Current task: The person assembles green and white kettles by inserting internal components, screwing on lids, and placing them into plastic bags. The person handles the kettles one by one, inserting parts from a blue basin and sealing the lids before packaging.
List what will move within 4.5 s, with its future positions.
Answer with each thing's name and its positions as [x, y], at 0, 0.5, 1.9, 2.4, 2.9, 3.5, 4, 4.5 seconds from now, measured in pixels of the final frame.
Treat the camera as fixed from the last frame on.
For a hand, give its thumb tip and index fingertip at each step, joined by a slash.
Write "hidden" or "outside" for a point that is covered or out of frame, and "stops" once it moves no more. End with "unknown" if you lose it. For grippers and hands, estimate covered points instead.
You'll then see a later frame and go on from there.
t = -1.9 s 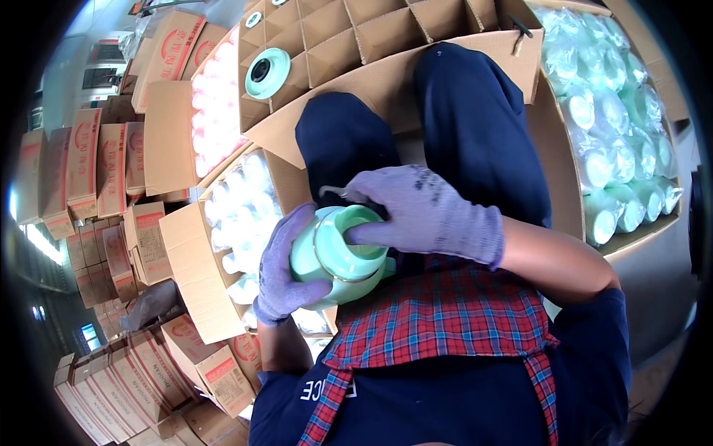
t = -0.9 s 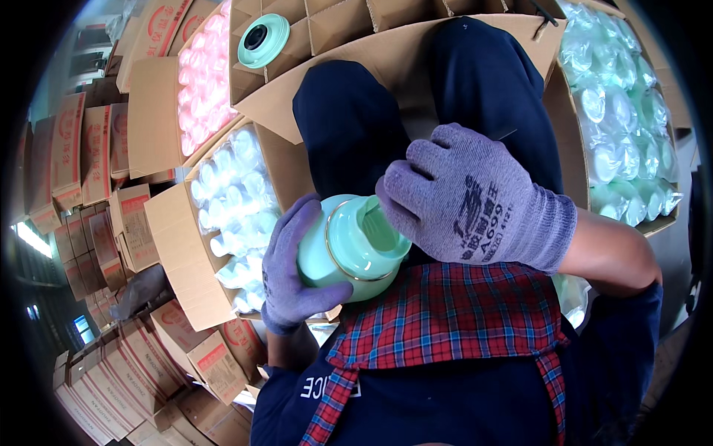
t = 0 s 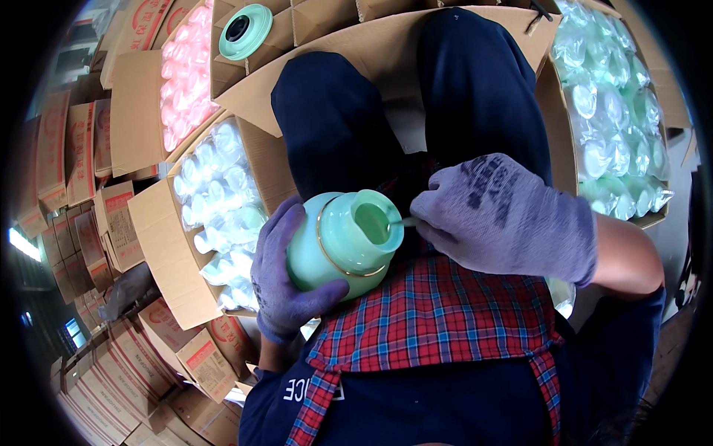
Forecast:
green kettle body: [340, 245] [314, 263] [302, 210] [303, 209] [307, 207] [312, 143] [425, 124] [409, 89]
black hooked tool: [405, 222] [358, 242] [368, 170] [389, 142] [419, 116] outside outside outside
left hand: [344, 284]/[300, 211] [343, 351]/[255, 291] [373, 230]/[292, 216] [376, 225]/[294, 217] [358, 246]/[298, 220] [236, 138]/[231, 130] [385, 93]/[383, 75] [371, 107]/[366, 75]
right hand: [432, 234]/[440, 225] [356, 255]/[322, 218] [398, 184]/[395, 165] [381, 169]/[397, 148] [423, 146]/[426, 110] outside outside outside

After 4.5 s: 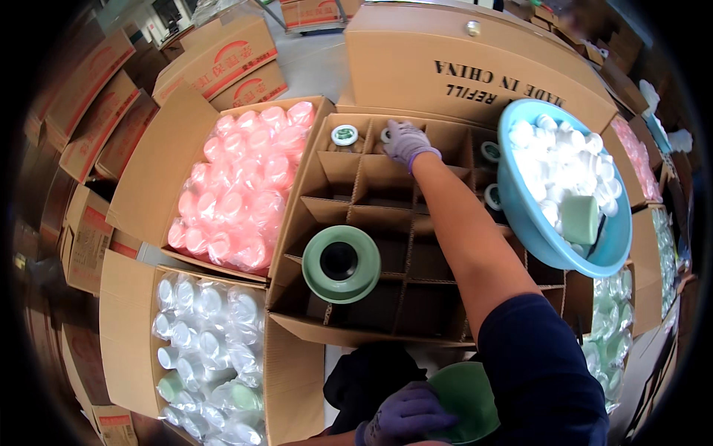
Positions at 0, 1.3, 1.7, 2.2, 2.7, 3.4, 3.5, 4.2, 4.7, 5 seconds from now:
green kettle body: [459, 401] outside outside outside outside outside outside outside outside outside
silver glass liner: [389, 136] [529, 358] [551, 424] outside outside outside outside outside hidden hidden
green round base cap: [341, 264] [341, 264] [341, 264] [341, 264] [341, 264] [341, 264] [341, 264] [494, 413] outside [471, 413]
left hand: [445, 440]/[453, 418] [393, 445]/[384, 392] outside unknown
right hand: [380, 145]/[389, 130] [581, 356]/[554, 321] [556, 441]/[547, 394] [493, 430]/[497, 404] [515, 430]/[508, 404] outside/[484, 436] outside/[472, 438] [554, 396]/[535, 348] outside [506, 425]/[481, 402]

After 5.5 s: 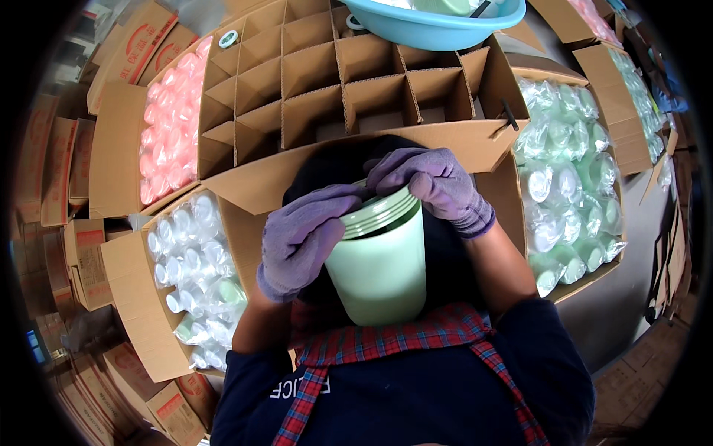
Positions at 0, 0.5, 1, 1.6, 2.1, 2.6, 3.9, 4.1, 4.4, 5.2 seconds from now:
green kettle body: [379, 273] [387, 256] [391, 253] [391, 253] [380, 261] [409, 346] [393, 308] [394, 317] [389, 325] [390, 326]
green round base cap: [374, 210] [368, 208] [360, 206] [360, 206] [356, 209] [399, 330] [414, 298] [417, 314] [423, 323] [438, 324]
beige pronged tool: hidden hidden hidden hidden hidden hidden [478, 230] [452, 320] [439, 340] [448, 322]
left hand: [343, 230]/[356, 208] [332, 240]/[353, 212] [298, 191]/[307, 165] [303, 183]/[310, 163] [319, 210]/[345, 169] [368, 250]/[396, 252] [353, 277]/[360, 264] [372, 273]/[379, 261] [400, 275]/[398, 263] [390, 332]/[366, 296]
right hand: [420, 194]/[384, 189] [421, 217]/[386, 205] [420, 257]/[397, 187] [422, 380]/[361, 289] [392, 247]/[377, 189] [417, 347]/[406, 331] [502, 246]/[501, 225] [473, 345]/[471, 339] [468, 376]/[463, 366] [443, 333]/[454, 314]

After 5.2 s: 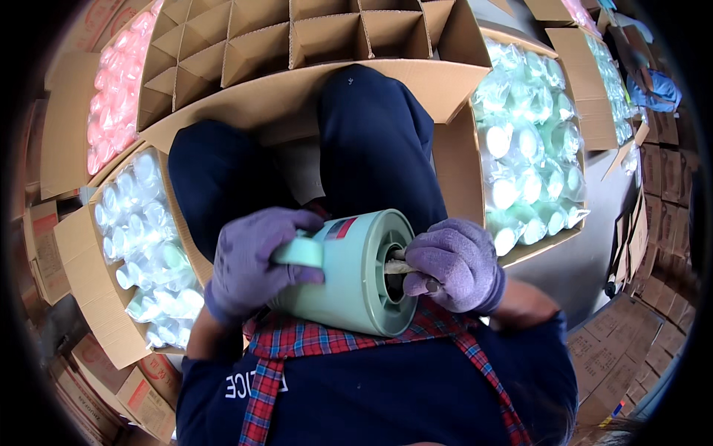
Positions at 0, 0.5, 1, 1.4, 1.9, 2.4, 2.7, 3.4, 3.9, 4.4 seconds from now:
green kettle body: [332, 273] [340, 247] [341, 249] [343, 236] [326, 210] [329, 213] [314, 196] [323, 170] [316, 166] [306, 161]
green round base cap: [390, 272] [393, 238] [385, 231] [388, 218] [347, 168] [368, 182] [332, 142] hidden hidden hidden
beige pronged tool: [401, 268] [396, 221] [391, 213] [403, 195] [496, 34] hidden hidden hidden hidden hidden
white stopper: hidden hidden hidden hidden hidden hidden outside [456, 101] [325, 105] [305, 118]
left hand: [333, 281]/[303, 239] [325, 276]/[284, 259] [325, 262]/[292, 234] [320, 238]/[296, 214] [267, 196]/[255, 167] [259, 239]/[266, 231] [251, 233]/[249, 222] [285, 208]/[267, 202] [277, 183]/[274, 189] [266, 193]/[264, 192]
right hand: [396, 281]/[408, 257] [408, 238]/[415, 205] [386, 216]/[404, 185] [409, 197]/[418, 173] [511, 26]/[519, 16] outside outside [468, 127]/[448, 54] [324, 129]/[308, 58] outside

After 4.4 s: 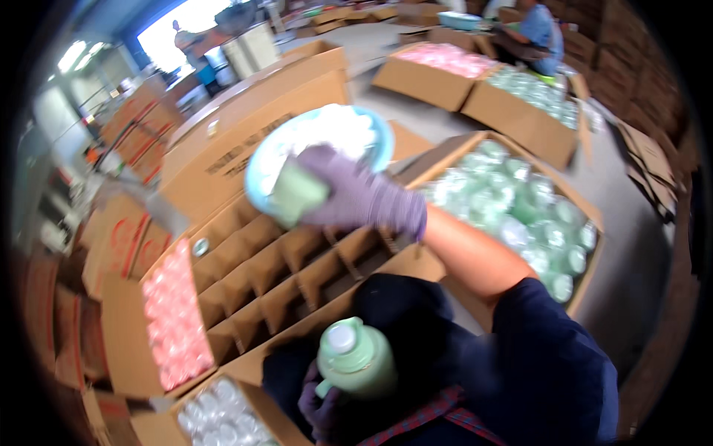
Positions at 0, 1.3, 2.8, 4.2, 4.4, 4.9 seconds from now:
green kettle body: [356, 361] [355, 375] [372, 393] [372, 393] [372, 393] [385, 392]
green cup lid: [296, 192] [330, 336] [333, 349] [333, 349] [333, 349] [353, 347]
clear plastic bag: hidden hidden [296, 323] [334, 340] [344, 369] [353, 385]
left hand: [336, 391]/[335, 390] [425, 370]/[408, 344] [270, 403]/[188, 374] [326, 391]/[309, 374] [344, 414]/[323, 404] outside
right hand: [308, 220]/[293, 163] [329, 343]/[330, 310] [289, 259]/[278, 247] [400, 351]/[399, 338] [416, 380]/[413, 372] [450, 423]/[438, 421]

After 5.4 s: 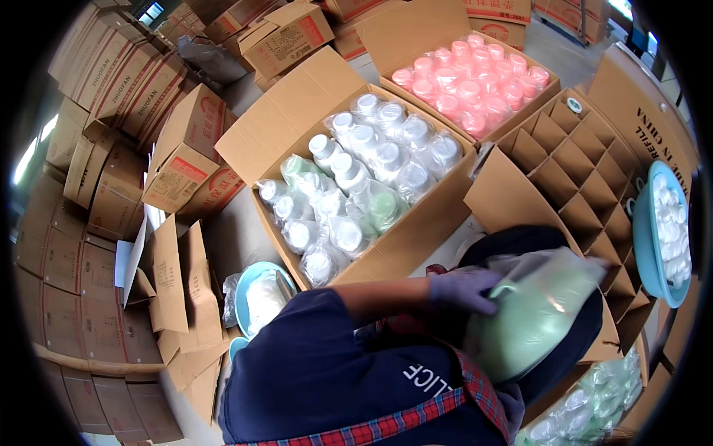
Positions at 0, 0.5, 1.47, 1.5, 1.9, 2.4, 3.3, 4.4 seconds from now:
green kettle body: [529, 323] [318, 160] [356, 195] [360, 192] [361, 184] stops
green cup lid: [574, 279] [275, 158] [350, 189] [353, 187] [356, 177] [356, 177] hidden hidden
clear plastic bag: [537, 303] [333, 159] [356, 193] [360, 190] [360, 183] stops
white kettle body: [355, 180] [355, 180] [355, 180] [355, 180] [347, 154] [336, 143] [572, 76] [569, 165]
white cup lid: [344, 166] [344, 166] [344, 166] [344, 166] [339, 146] [315, 133] [551, 166] [674, 209]
left hand: [491, 313]/[500, 294] [317, 188]/[317, 186] [367, 227]/[370, 224] [365, 225]/[368, 222] [338, 162]/[327, 157] [322, 152]/[303, 131] [514, 154]/[514, 139] [497, 151]/[506, 117]
right hand: [488, 403]/[493, 392] [496, 320]/[497, 304] [501, 301]/[498, 300] [500, 300]/[498, 299] [497, 299]/[495, 303] [499, 294]/[493, 299] [528, 182]/[557, 143] [665, 200]/[687, 205]

